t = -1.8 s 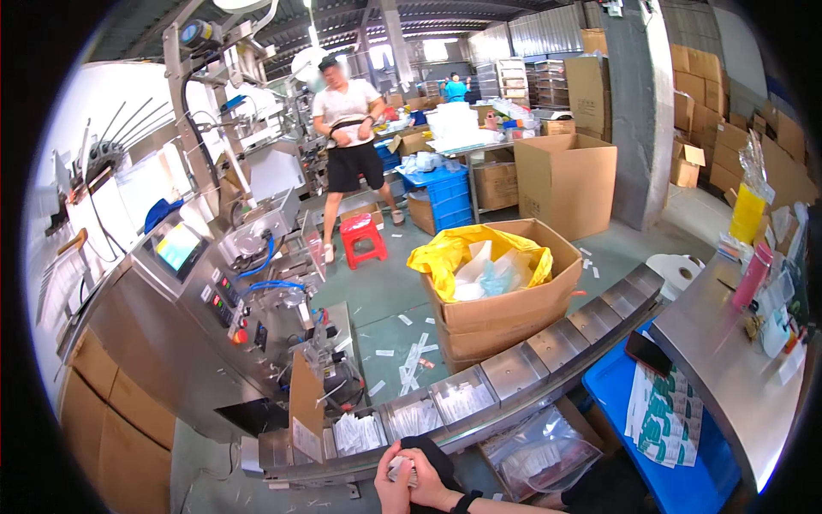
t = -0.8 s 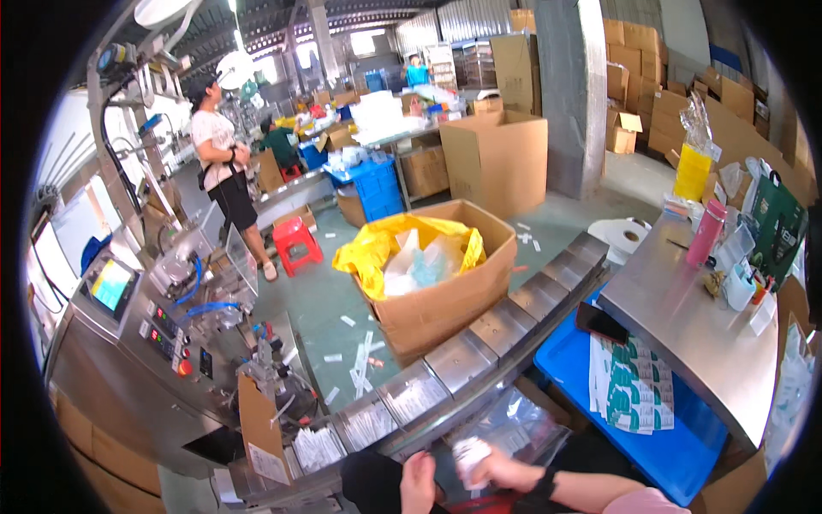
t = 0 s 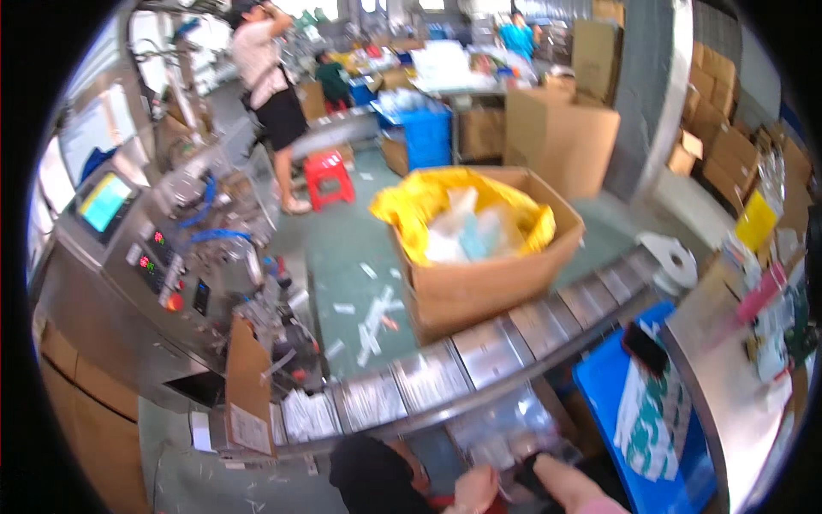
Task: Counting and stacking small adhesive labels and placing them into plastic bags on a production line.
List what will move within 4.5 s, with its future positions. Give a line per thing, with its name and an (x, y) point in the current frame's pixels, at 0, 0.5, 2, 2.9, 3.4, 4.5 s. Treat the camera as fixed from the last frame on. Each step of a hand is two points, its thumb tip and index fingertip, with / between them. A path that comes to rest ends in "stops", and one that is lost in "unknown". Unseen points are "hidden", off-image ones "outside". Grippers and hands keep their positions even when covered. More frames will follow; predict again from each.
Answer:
stack of white labels: (430, 379) (430, 379) (426, 372) (410, 375) (419, 371) (355, 484)
clear plastic zip bag: (503, 439) (519, 450) stops
left hand: (498, 473)/(487, 476) (463, 437)/(457, 428) (392, 394)/(397, 398) (428, 397)/(433, 401) (429, 396)/(435, 399) (331, 466)/(337, 449)
right hand: (507, 462)/(504, 465) (517, 468)/(513, 465) (412, 366)/(429, 378) (391, 389)/(418, 379) (407, 390)/(413, 378) (352, 492)/(345, 462)

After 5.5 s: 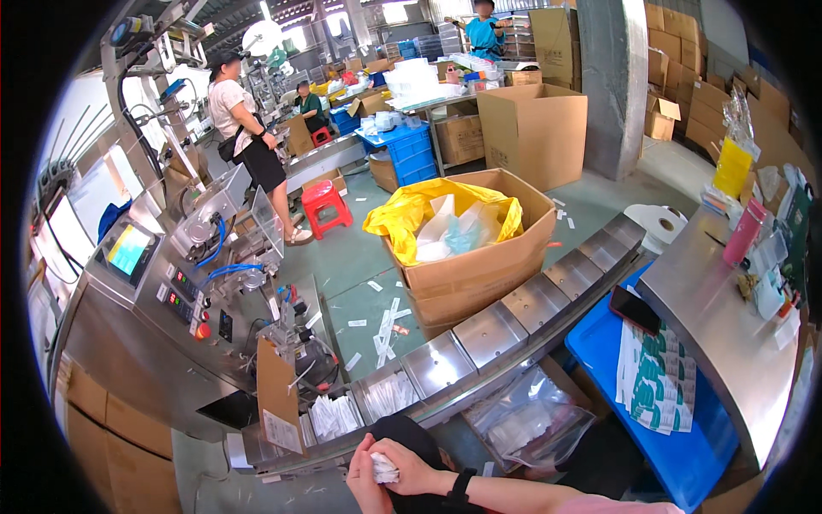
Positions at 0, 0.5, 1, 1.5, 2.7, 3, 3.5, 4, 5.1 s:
stack of white labels: (383, 468) (394, 449) (443, 446) (537, 430) hidden hidden hidden hidden hidden
stack of white labels: (389, 394) (389, 394) (389, 394) (389, 394) (389, 394) (389, 394) (373, 389) (373, 388) (395, 408)
left hand: (359, 456)/(370, 442) (361, 441)/(373, 420) (372, 446)/(413, 420) (521, 455)/(511, 472) (381, 388)/(384, 398) (390, 402)/(388, 405) (388, 416)/(387, 419) (371, 413)/(368, 407) (363, 387)/(392, 389)
right hand: (379, 479)/(369, 452) (389, 461)/(380, 439) (433, 465)/(430, 435) (529, 438)/(529, 433) (447, 404)/(447, 398) (390, 381)/(407, 377) (367, 392)/(383, 398) (361, 398)/(377, 403) (408, 422)/(396, 405)

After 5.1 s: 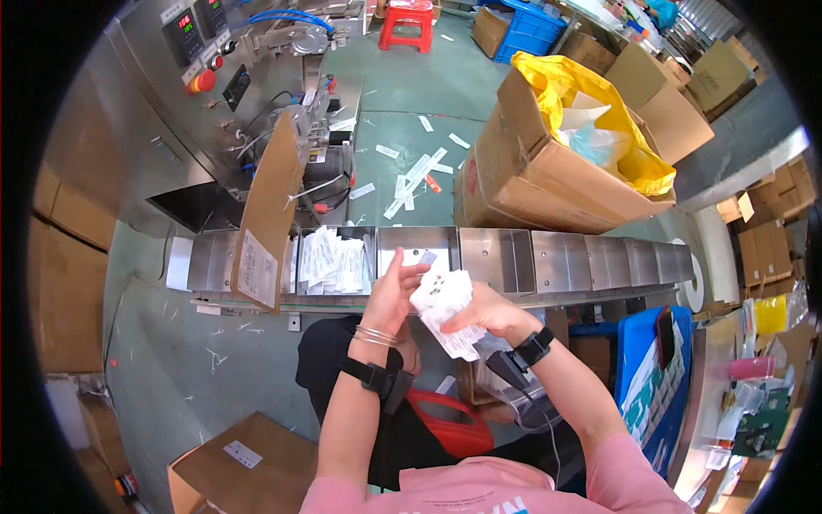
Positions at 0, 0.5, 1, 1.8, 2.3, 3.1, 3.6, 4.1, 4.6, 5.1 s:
stack of white labels: (446, 308) (483, 425) (465, 455) (537, 387) (510, 356) hidden hidden hidden hidden hidden
single white label: (425, 261) (425, 261) (425, 261) (425, 261) (425, 261) (500, 383) (540, 450) (533, 419) hidden hidden
clear plastic zip bag: (510, 383) (510, 383) (510, 383) (522, 377) (534, 364) (557, 376) (557, 376) (551, 386) (538, 383) (538, 380)
left hand: (397, 250)/(428, 268) (463, 386)/(483, 387) (452, 424)/(462, 423) (526, 416)/(505, 432) (511, 406)/(501, 432) (439, 248)/(428, 243) (542, 427)/(532, 429) (529, 430)/(511, 449) (517, 416)/(509, 441) (510, 420)/(507, 439)
right hand: (444, 329)/(432, 296) (464, 449)/(462, 408) (460, 486)/(445, 445) (524, 391)/(525, 380) (496, 369)/(512, 356) (529, 386)/(525, 383) (551, 414)/(539, 412) (534, 397)/(531, 399) (521, 400)/(522, 393) (575, 414)/(573, 413)

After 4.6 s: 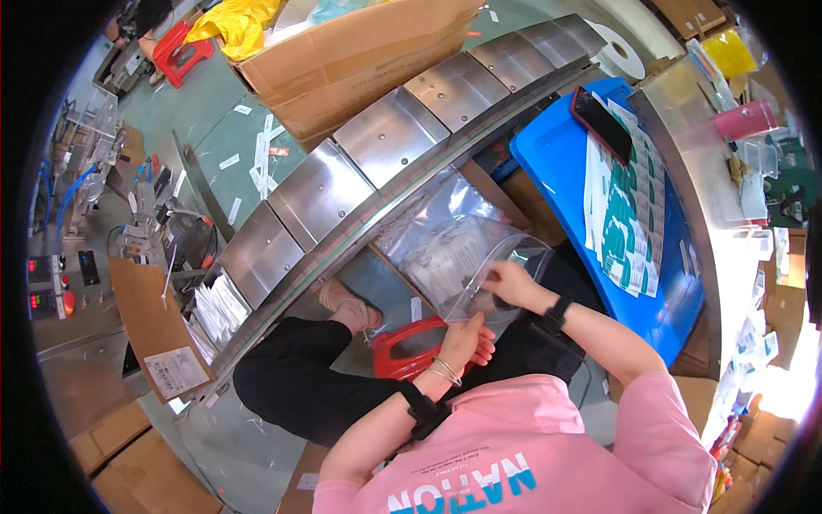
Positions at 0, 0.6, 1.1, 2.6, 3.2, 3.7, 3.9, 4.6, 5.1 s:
clear plastic zip bag: (473, 266) (473, 262) (468, 255) (576, 312) (570, 278) (538, 273) (535, 276) (554, 320) (562, 308)
left hand: (479, 311)/(490, 339) (471, 321)/(484, 341) (492, 302)/(474, 248) (685, 401)/(652, 401) (457, 303)/(460, 268) (439, 300)/(434, 259) (429, 274)/(424, 232) (385, 320)/(404, 248) (403, 333)/(424, 288)
right hand: (479, 287)/(479, 277) (551, 269)/(548, 267) (536, 258)/(532, 254) (606, 272)/(567, 247) (586, 228)/(525, 198) (569, 196)/(480, 158) (565, 184)/(463, 142) (592, 302)/(517, 250) unknown

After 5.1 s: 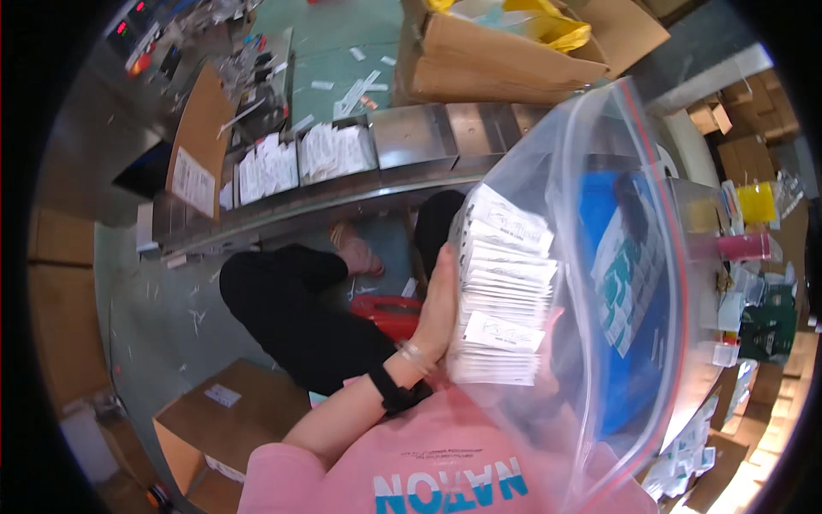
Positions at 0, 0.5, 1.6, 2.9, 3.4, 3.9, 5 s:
clear plastic zip bag: (563, 289) (573, 258) (551, 255) (537, 231) (512, 223) (523, 228) (531, 250)
left hand: (434, 256)/(454, 243) (452, 264)/(460, 246) (463, 220)/(477, 207) (469, 214)/(479, 189) (437, 266)/(454, 241) (444, 261)/(466, 243) (467, 276)/(498, 281)

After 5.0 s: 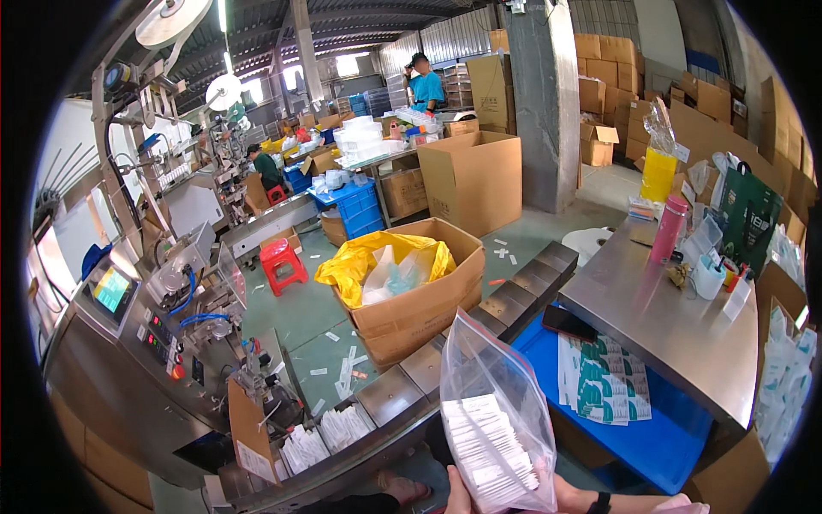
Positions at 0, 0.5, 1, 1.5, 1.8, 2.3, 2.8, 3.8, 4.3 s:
clear plastic zip bag: (497, 421) (454, 417) (454, 411) (464, 426) (476, 452) (481, 423) (493, 420) (482, 425) (503, 422)
left hand: (460, 462)/(489, 453) (440, 411)/(470, 400) (411, 410)/(443, 394) (411, 415)/(445, 395) (421, 421)/(456, 398) (385, 459)/(405, 455) (401, 490)/(412, 493) (503, 439)/(497, 440) (486, 432)/(482, 440)

